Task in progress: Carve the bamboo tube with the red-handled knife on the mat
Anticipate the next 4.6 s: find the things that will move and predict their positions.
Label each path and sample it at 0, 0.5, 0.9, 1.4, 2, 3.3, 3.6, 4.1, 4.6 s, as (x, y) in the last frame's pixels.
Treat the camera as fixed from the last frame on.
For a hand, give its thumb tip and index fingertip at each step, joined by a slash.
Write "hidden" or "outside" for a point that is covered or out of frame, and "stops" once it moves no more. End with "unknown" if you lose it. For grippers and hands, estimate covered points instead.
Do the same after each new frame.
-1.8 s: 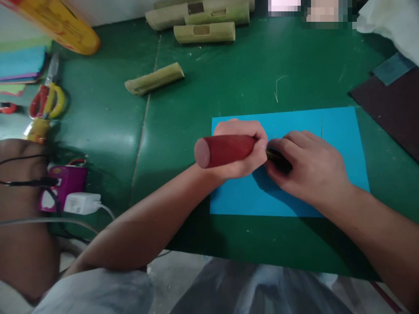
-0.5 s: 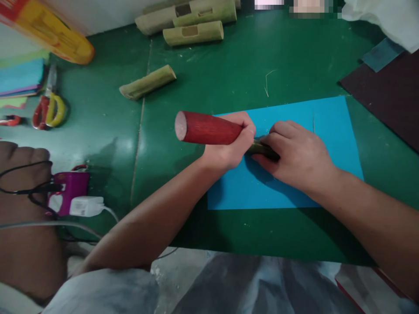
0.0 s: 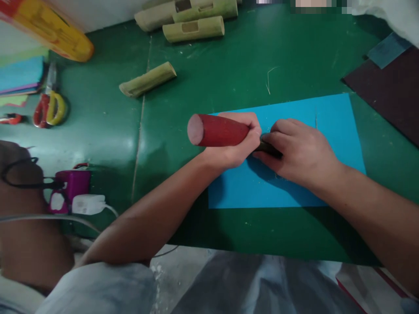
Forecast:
red-handled carving knife: (227, 133) (216, 130) (226, 135) (220, 127) (225, 130) (186, 108) (188, 111) (193, 111) (215, 130)
left hand: (260, 133)/(249, 147) (257, 125)/(244, 143) (259, 130)/(248, 145) (253, 131)/(243, 147) (259, 126)/(249, 144) (139, 62)/(246, 101) (173, 67)/(241, 98) (235, 95)/(238, 93) (254, 119)/(259, 122)

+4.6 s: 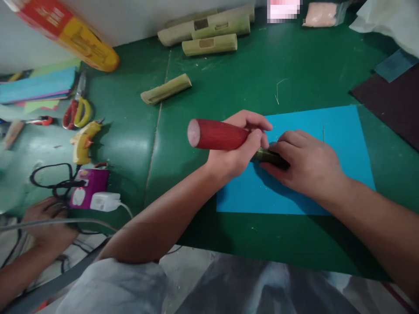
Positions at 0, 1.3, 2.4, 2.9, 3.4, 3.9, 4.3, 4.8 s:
red-handled carving knife: (228, 137) (218, 118) (208, 125) (219, 124) (218, 120) (217, 127) (221, 125) (228, 134)
left hand: (264, 128)/(269, 131) (236, 91)/(255, 124) (225, 98)/(251, 132) (264, 107)/(260, 127) (249, 102)/(261, 125) (234, 109)/(262, 135) (275, 109)/(247, 123) (266, 109)/(252, 136)

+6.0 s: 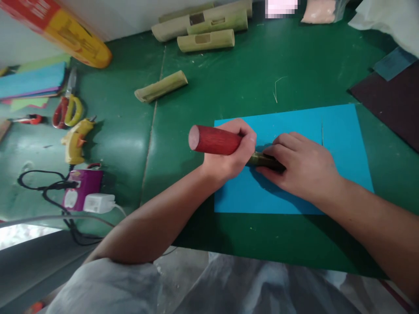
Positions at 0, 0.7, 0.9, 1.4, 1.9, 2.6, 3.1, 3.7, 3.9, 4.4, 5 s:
red-handled carving knife: (224, 143) (216, 135) (217, 134) (219, 135) (220, 135) (219, 131) (221, 142) (219, 143) (217, 142) (212, 135) (211, 136)
left hand: (256, 133)/(251, 149) (251, 133)/(247, 153) (250, 126)/(246, 148) (252, 134)/(249, 153) (251, 135)/(248, 153) (255, 140)/(250, 153) (268, 145)/(253, 160) (261, 142)/(253, 153) (261, 137)/(253, 149) (252, 121)/(246, 136) (259, 120)/(244, 134)
right hand: (259, 161)/(265, 160) (258, 162)/(265, 162) (259, 161)/(265, 161) (259, 162)/(265, 162) (260, 162)/(266, 163) (261, 164)/(268, 163) (264, 168)/(269, 163) (263, 166)/(270, 162) (262, 164)/(269, 161) (270, 158)/(270, 149) (302, 135)/(294, 114)

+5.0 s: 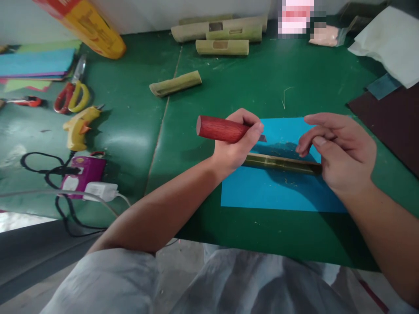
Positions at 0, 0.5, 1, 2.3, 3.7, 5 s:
red-handled carving knife: (230, 132) (232, 132) (233, 132) (349, 135) (342, 147) (332, 137)
left hand: (281, 119)/(257, 133) (278, 121)/(257, 133) (275, 123)/(260, 135) (258, 168)/(256, 161) (356, 16)/(329, 35) (271, 166)/(275, 155)
right hand: (309, 138)/(305, 118) (302, 142)/(301, 130) (311, 137)/(304, 129) (284, 139)/(290, 140) (283, 143)/(291, 144) (274, 137)/(284, 149)

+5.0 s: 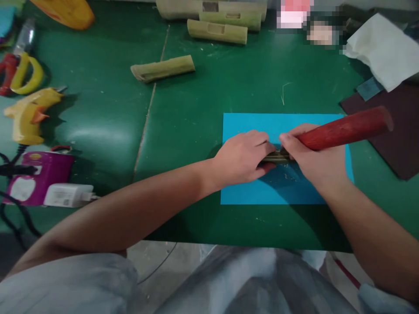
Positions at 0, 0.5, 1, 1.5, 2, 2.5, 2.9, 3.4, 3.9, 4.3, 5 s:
red-handled carving knife: (334, 133) (332, 129) (320, 123) (316, 116) (329, 117) (320, 108) (320, 106) (317, 106) (319, 108) (320, 111) (320, 107)
right hand: (276, 132)/(286, 144) (277, 131)/(285, 140) (271, 131)/(283, 141) (267, 126)/(282, 138) (278, 125)/(286, 139) (272, 124)/(280, 135) (273, 126)/(282, 134) (274, 130)/(285, 140) (274, 126)/(282, 136) stops

